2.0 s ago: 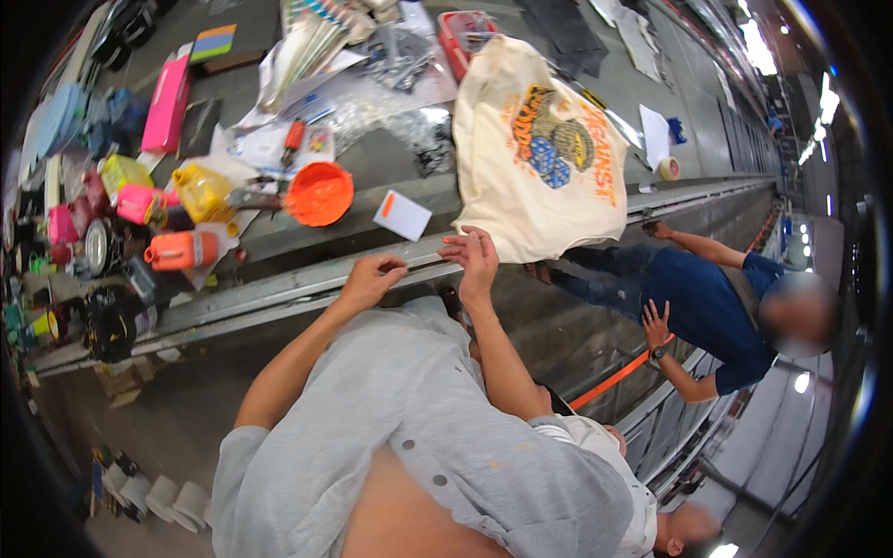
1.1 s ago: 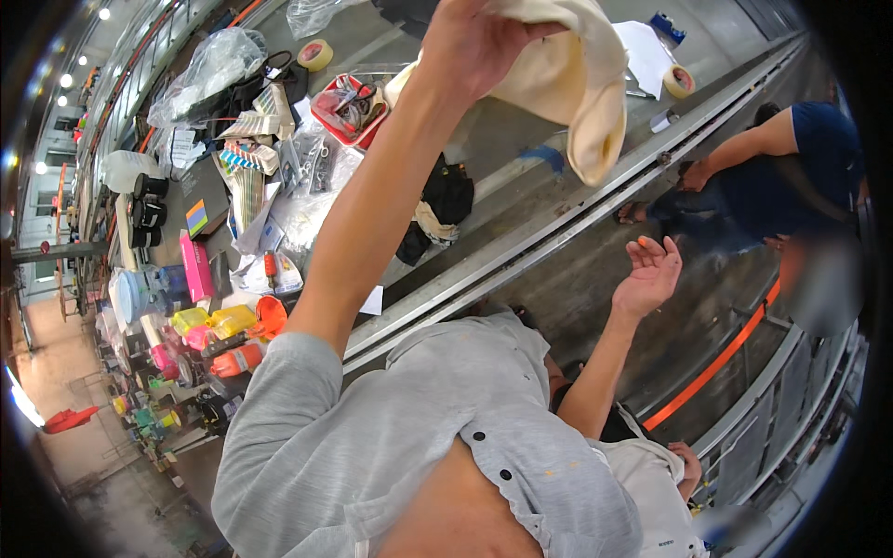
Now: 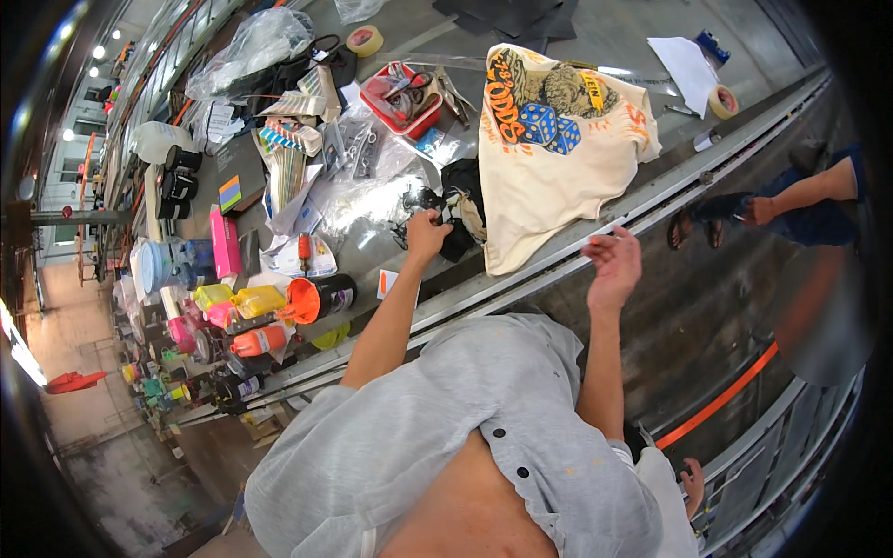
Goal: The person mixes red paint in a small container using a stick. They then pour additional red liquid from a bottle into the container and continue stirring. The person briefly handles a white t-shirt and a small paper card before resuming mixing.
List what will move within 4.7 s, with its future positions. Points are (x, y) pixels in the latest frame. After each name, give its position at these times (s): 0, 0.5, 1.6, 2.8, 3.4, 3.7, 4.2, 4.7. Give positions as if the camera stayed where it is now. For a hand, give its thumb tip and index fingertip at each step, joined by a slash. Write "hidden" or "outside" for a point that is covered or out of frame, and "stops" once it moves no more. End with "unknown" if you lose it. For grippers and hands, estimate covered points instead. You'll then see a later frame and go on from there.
white paper card with orange swatch: (388, 285) (388, 285) (388, 285) (388, 285) (388, 285) (388, 285) (404, 286) (450, 269)
left hand: (450, 231)/(438, 223) (448, 229)/(439, 201) (418, 192)/(431, 191) (430, 229)/(424, 216) (451, 269)/(455, 263) (447, 335)/(450, 331) (389, 339)/(392, 335) (401, 298)/(405, 297)
right hand: (628, 242)/(616, 228) (490, 216)/(472, 218) (441, 235)/(446, 194) (514, 248)/(522, 232) (515, 351)/(522, 358) (504, 347)/(505, 347) (425, 282)/(446, 270) (472, 265)/(473, 256)

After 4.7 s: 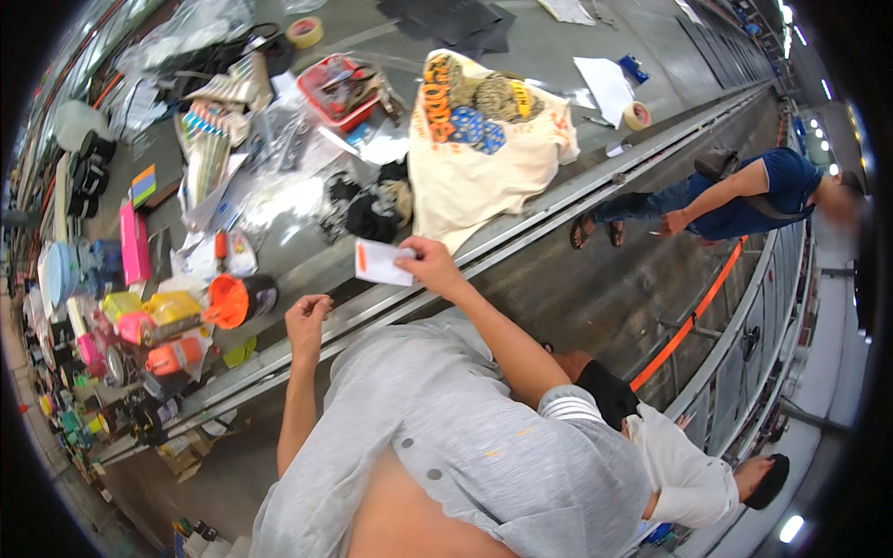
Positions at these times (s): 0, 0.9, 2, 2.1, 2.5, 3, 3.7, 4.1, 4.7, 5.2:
cream printed t-shirt: (481, 146) (484, 156) (520, 131) (519, 132) (519, 131) (510, 144) (498, 151) (496, 162) (510, 162) (486, 173)
white paper card with orange swatch: (384, 262) (601, 150) (594, 116) (593, 117) (591, 120) (609, 121) (606, 141) (629, 144) (636, 142) (588, 137)
left hand: (326, 299)/(329, 298) (536, 137)/(523, 130) (534, 109)/(537, 116) (534, 109)/(537, 115) (534, 108)/(536, 115) (512, 109)/(519, 116) (521, 137)/(517, 141) (586, 203)/(573, 172) (488, 185)/(486, 185) (523, 132)/(518, 125)
right hand: (401, 261)/(400, 252) (593, 171)/(590, 169) (591, 148)/(586, 142) (590, 149)/(585, 143) (588, 151)/(583, 143) (608, 152)/(605, 144) (603, 167)/(600, 161) (634, 161)/(630, 157) (638, 159)/(635, 153) (591, 145)/(580, 140)

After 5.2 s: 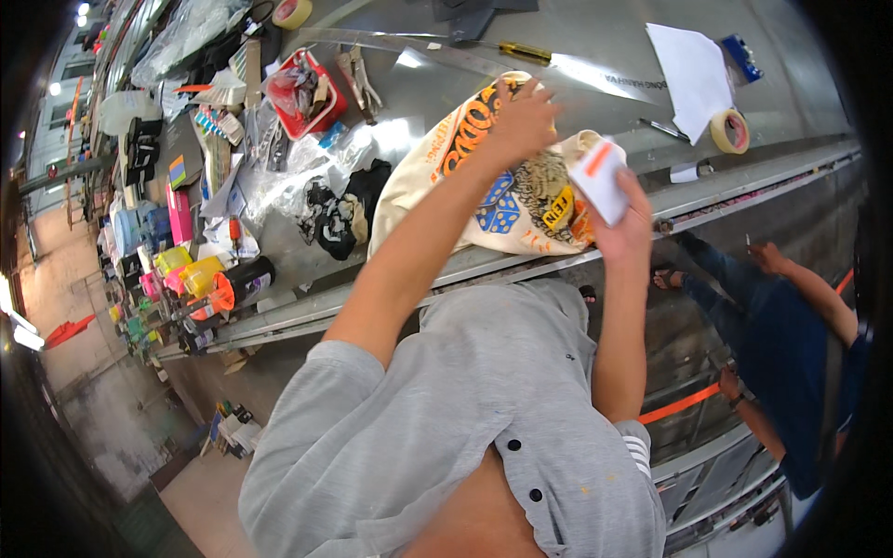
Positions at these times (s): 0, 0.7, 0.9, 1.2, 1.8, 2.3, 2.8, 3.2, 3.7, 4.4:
cream printed t-shirt: (488, 179) (504, 203) (507, 199) (526, 198) (502, 208) (498, 217) (503, 215) (503, 215) (505, 212) (480, 178)
white paper card with orange swatch: (600, 179) (636, 214) (619, 235) (613, 271) (593, 274) (586, 262) (586, 260) (584, 255) (588, 251) (471, 217)
left hand: (541, 132)/(538, 121) (510, 197)/(502, 176) (539, 180)/(528, 164) (554, 170)/(565, 179) (538, 208)/(553, 180) (539, 223)/(547, 200) (540, 224)/(549, 198) (542, 225)/(551, 202) (543, 222)/(555, 198) (414, 268)/(414, 258)
right hand: (624, 177)/(616, 162) (652, 212)/(651, 203) (636, 228)/(636, 217) (633, 261)/(633, 245) (600, 270)/(622, 259) (588, 253)/(607, 249) (592, 251)/(611, 244) (588, 244)/(607, 238) (592, 243)/(611, 237) (486, 201)/(488, 191)

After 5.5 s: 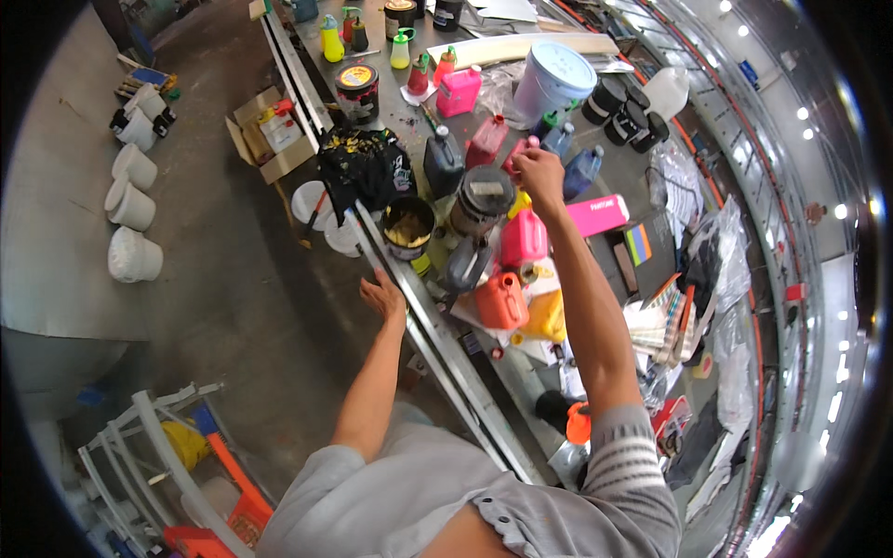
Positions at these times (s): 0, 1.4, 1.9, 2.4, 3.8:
red pigment bottle: (486, 142) (623, 484) (602, 476) (599, 471) (599, 468)
left hand: (381, 271)/(368, 281) (366, 258)/(363, 275) stops
right hand: (516, 159)/(517, 169) (643, 461)/(644, 462) (615, 451)/(617, 453) (604, 441)/(607, 443) (616, 450)/(618, 450)

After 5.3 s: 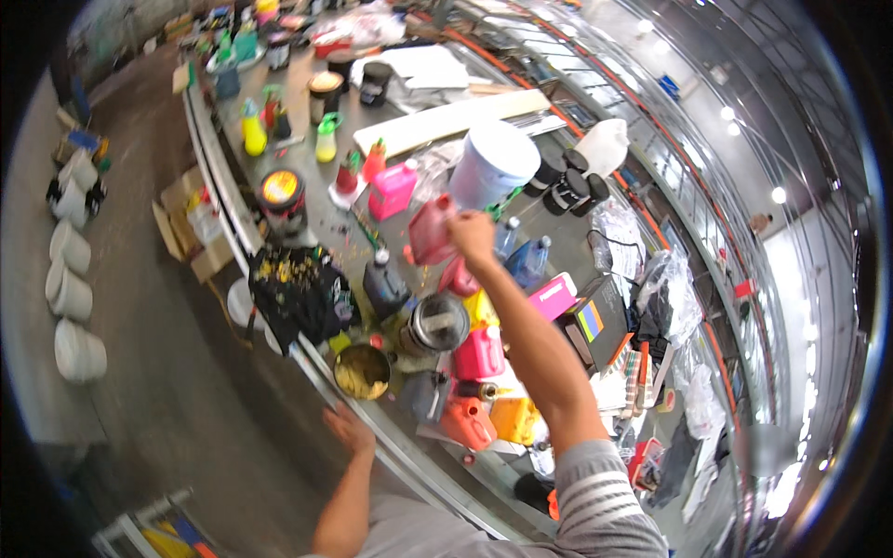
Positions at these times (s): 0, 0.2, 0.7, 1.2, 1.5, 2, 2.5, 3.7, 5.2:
red pigment bottle: (431, 232) (420, 259) (427, 255) stops
paint mixing spatula: (569, 489) (569, 489) (569, 489) (569, 495) (578, 502) (555, 522) (583, 541) outside (522, 540)
left hand: (337, 404)/(329, 407) (334, 405)/(320, 409) (320, 391)/(316, 398) (427, 474)/(427, 472) (522, 502)/(528, 464) (529, 505)/(539, 469) (528, 504)/(540, 468) (527, 505)/(541, 471) (488, 486)/(498, 476)
right hand: (452, 212)/(455, 225) (428, 231)/(432, 246) (553, 432)/(563, 419) (578, 500)/(582, 502) (589, 507)/(588, 511) (559, 553)/(563, 547) outside outside outside

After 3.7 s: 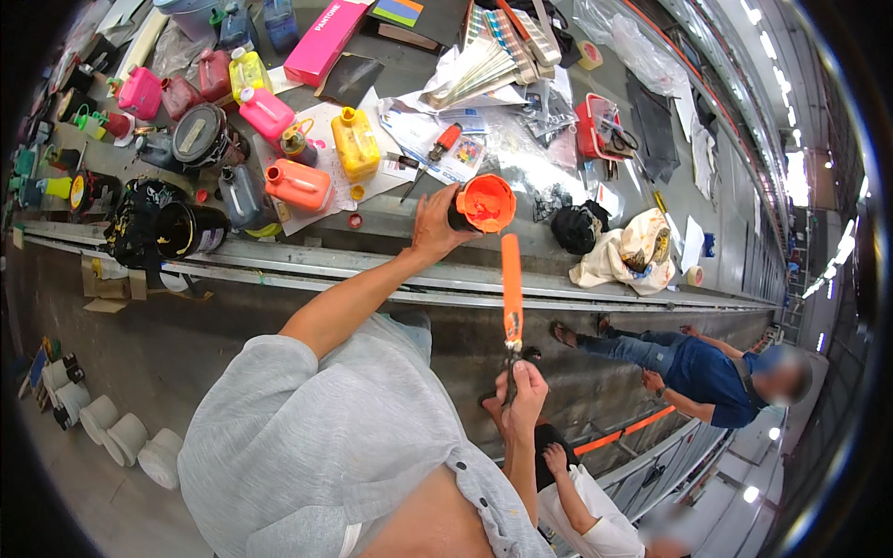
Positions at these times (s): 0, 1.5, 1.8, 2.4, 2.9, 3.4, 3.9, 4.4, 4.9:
paint mixing spatula: (512, 310) (480, 283) (482, 269) (483, 250) (483, 256) (530, 284) (518, 170) (536, 153) (523, 173)
left hand: (476, 234)/(459, 186) (418, 237)/(419, 219) (419, 236)/(420, 218) (414, 238)/(416, 223) (409, 233)/(411, 220) (451, 240)/(446, 191) (463, 236)/(479, 180) (473, 231)/(471, 182) (468, 231)/(479, 184)
right hand: (520, 362)/(509, 358) (499, 336)/(492, 332) (503, 325)/(498, 324) (481, 300)/(472, 297) (482, 312)/(455, 303) (552, 343)/(536, 341) (538, 163)/(546, 155) (555, 132)/(558, 157) (522, 156)/(524, 174)

